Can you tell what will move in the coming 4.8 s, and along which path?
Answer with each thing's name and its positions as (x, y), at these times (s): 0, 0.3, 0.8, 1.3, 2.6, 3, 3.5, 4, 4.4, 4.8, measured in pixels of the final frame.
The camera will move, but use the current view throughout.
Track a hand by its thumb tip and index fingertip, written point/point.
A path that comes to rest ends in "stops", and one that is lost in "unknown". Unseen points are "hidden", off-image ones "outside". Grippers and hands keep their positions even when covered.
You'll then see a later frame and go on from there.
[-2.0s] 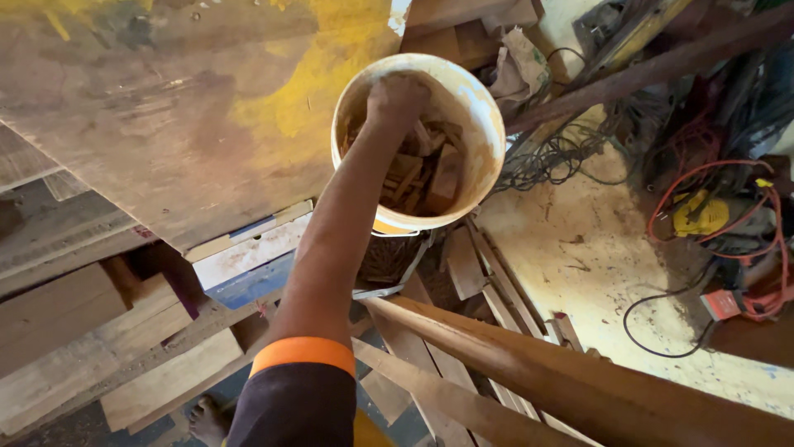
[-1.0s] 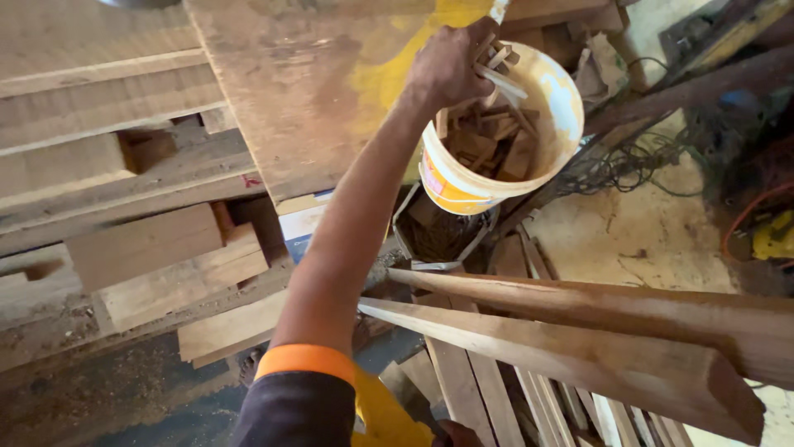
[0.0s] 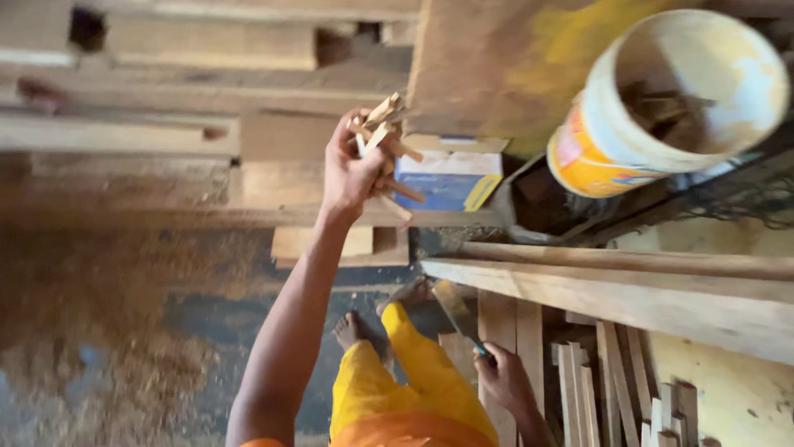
wide chisel with wooden handle: (469, 329) (469, 313) (447, 297) (433, 292) hidden hidden (436, 340) (417, 324) (345, 272) (351, 251)
bunch of small wooden pegs: (385, 143) (283, 204) (256, 238) (288, 265) (357, 225) (375, 237) stops
small wooden peg: hidden hidden hidden hidden hidden (331, 251) (352, 232) (355, 231) (301, 193) (299, 192)
left hand: (383, 149)/(375, 114) (286, 213)/(276, 189) (253, 240)/(245, 218) (270, 261)/(275, 235) (351, 231)/(360, 207) (311, 205)/(325, 183) (359, 251)/(361, 246) (352, 253)/(353, 244) (308, 215)/(306, 195) (294, 203)/(300, 192)
right hand: (477, 356)/(478, 353) (472, 331)/(475, 323) (446, 308)/(449, 301) (432, 296)/(438, 286) (391, 270)/(396, 261) (424, 297)/(422, 290) (428, 354)/(424, 346) (409, 335)/(406, 326) (343, 285)/(338, 278) (337, 274)/(343, 257)

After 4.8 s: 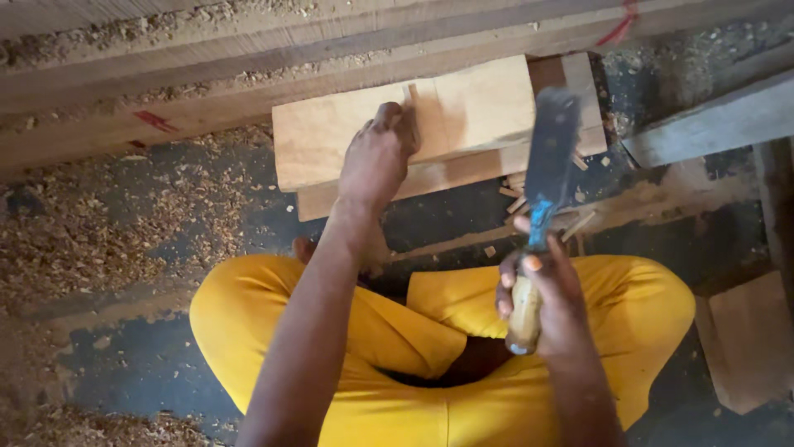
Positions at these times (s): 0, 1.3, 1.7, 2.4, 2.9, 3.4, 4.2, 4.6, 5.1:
wide chisel with wooden handle: (541, 214) (451, 221) (452, 222) (456, 224) (454, 221) (453, 210) (457, 193) (452, 203) (427, 207)
small wooden peg: (411, 114) (427, 110) (427, 111) (402, 105) (397, 122) (387, 125) (388, 106) (398, 120) hidden
left hand: (396, 142)/(405, 120) (424, 128)/(428, 104) (429, 130)/(425, 110) (410, 103)/(398, 108) (410, 117)/(389, 122) (387, 104)/(378, 104) (403, 144)/(402, 118) (390, 141)/(401, 127) (386, 140)/(389, 134)
right hand: (524, 263)/(513, 229) (447, 265)/(449, 261) (449, 268)/(450, 264) (453, 273)/(453, 262) (445, 272)/(466, 241) (451, 262)/(470, 229) (462, 241)/(473, 202) (451, 254)/(459, 212) (429, 261)/(435, 221)

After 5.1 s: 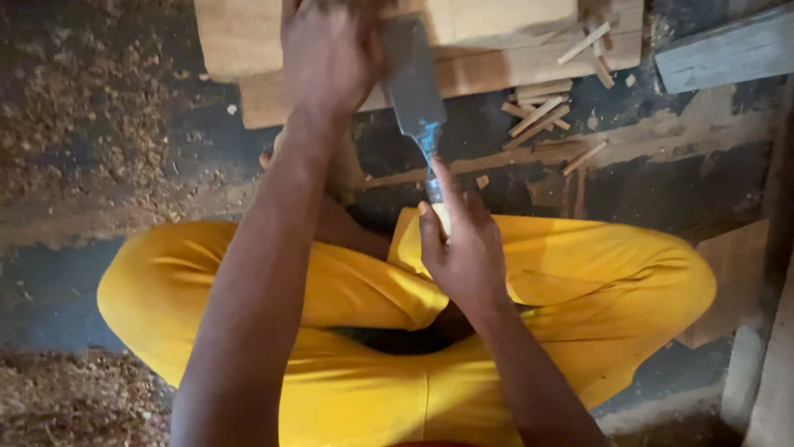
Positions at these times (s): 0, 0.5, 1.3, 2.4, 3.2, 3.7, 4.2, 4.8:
wide chisel with wooden handle: (427, 137) (429, 135) (430, 136) (430, 138) (433, 134) (429, 135) (411, 80) (393, 4)
small wooden peg: hidden hidden hidden hidden hidden hidden (522, 110) (498, 21)
left hand: (367, 20)/(373, 9) (370, 18)/(373, 13) (371, 19)/(376, 14) (377, 20)/(371, 21) (374, 12)/(372, 19) (428, 75)/(427, 58) (480, 111)/(520, 114) (497, 17)/(515, 21)
right hand: (424, 210)/(437, 158) (425, 205)/(440, 155) (429, 204)/(440, 153) (434, 203)/(442, 157) (434, 201)/(443, 153) (428, 198)/(435, 156) (420, 184)/(426, 152) (412, 122)/(415, 76)

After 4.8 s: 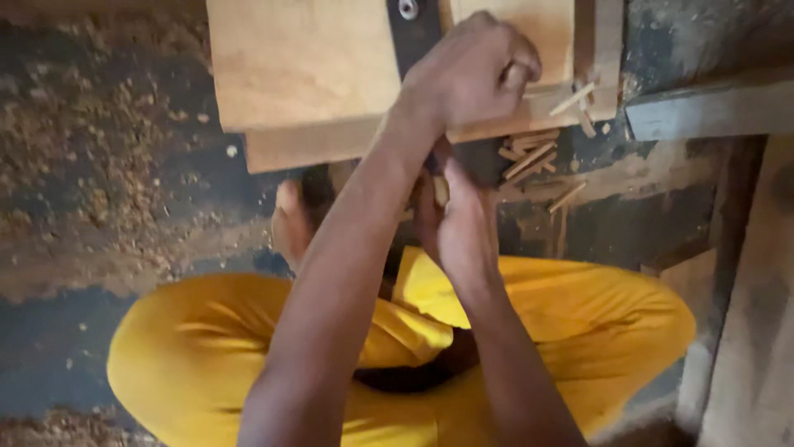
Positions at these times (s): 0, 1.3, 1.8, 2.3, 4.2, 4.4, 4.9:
wide chisel with wooden handle: (419, 56) (459, 183) (449, 180) stops
right hand: (429, 169)/(435, 126) (452, 242)/(466, 203) (444, 242)/(457, 201) stops

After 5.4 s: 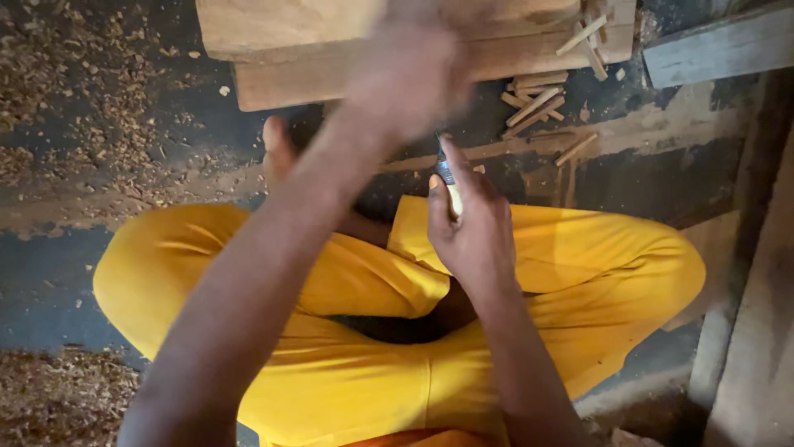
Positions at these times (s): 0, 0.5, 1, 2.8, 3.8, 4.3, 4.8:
wide chisel with wooden handle: (444, 155) (443, 157) (438, 94) (432, 101) (475, 42) (442, 113) (438, 107)
left hand: (450, 87)/(447, 84) (511, 75)/(543, 79) outside/(541, 5) (393, 15)/outside outside outside (385, 7)/outside
right hand: (436, 183)/(446, 143) (435, 178)/(442, 140) (432, 109)/(435, 67) (425, 163)/(435, 116) (452, 126)/(478, 72) (435, 176)/(448, 130) (430, 166)/(442, 116)

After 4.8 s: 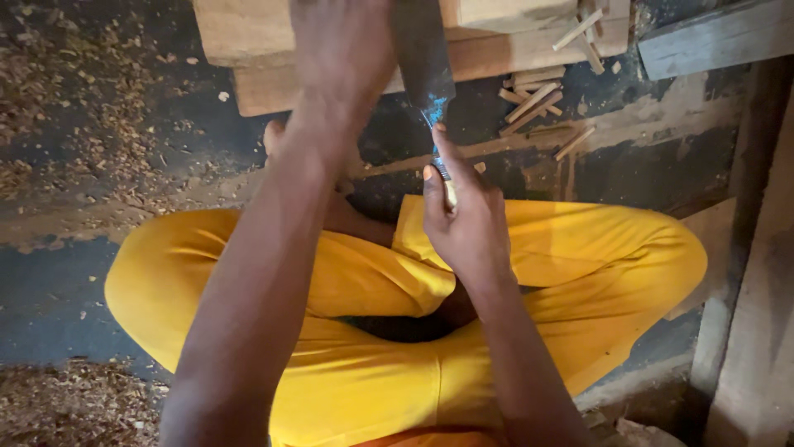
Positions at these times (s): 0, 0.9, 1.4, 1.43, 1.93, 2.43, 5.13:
wide chisel with wooden handle: (434, 112) (426, 87) (484, 72) (478, 86) (442, 123) (439, 120) (417, 59)
left hand: (377, 14)/(381, 3) (430, 14)/(427, 6) (366, 15)/outside (368, 13)/outside outside/(380, 3) (377, 12)/(380, 3) (379, 11)/outside
right hand: (428, 170)/(439, 120) (418, 83)/(412, 50) (461, 140)/(487, 88) (461, 148)/(485, 96) (438, 181)/(450, 136) (433, 177)/(446, 132) (418, 94)/(425, 50)

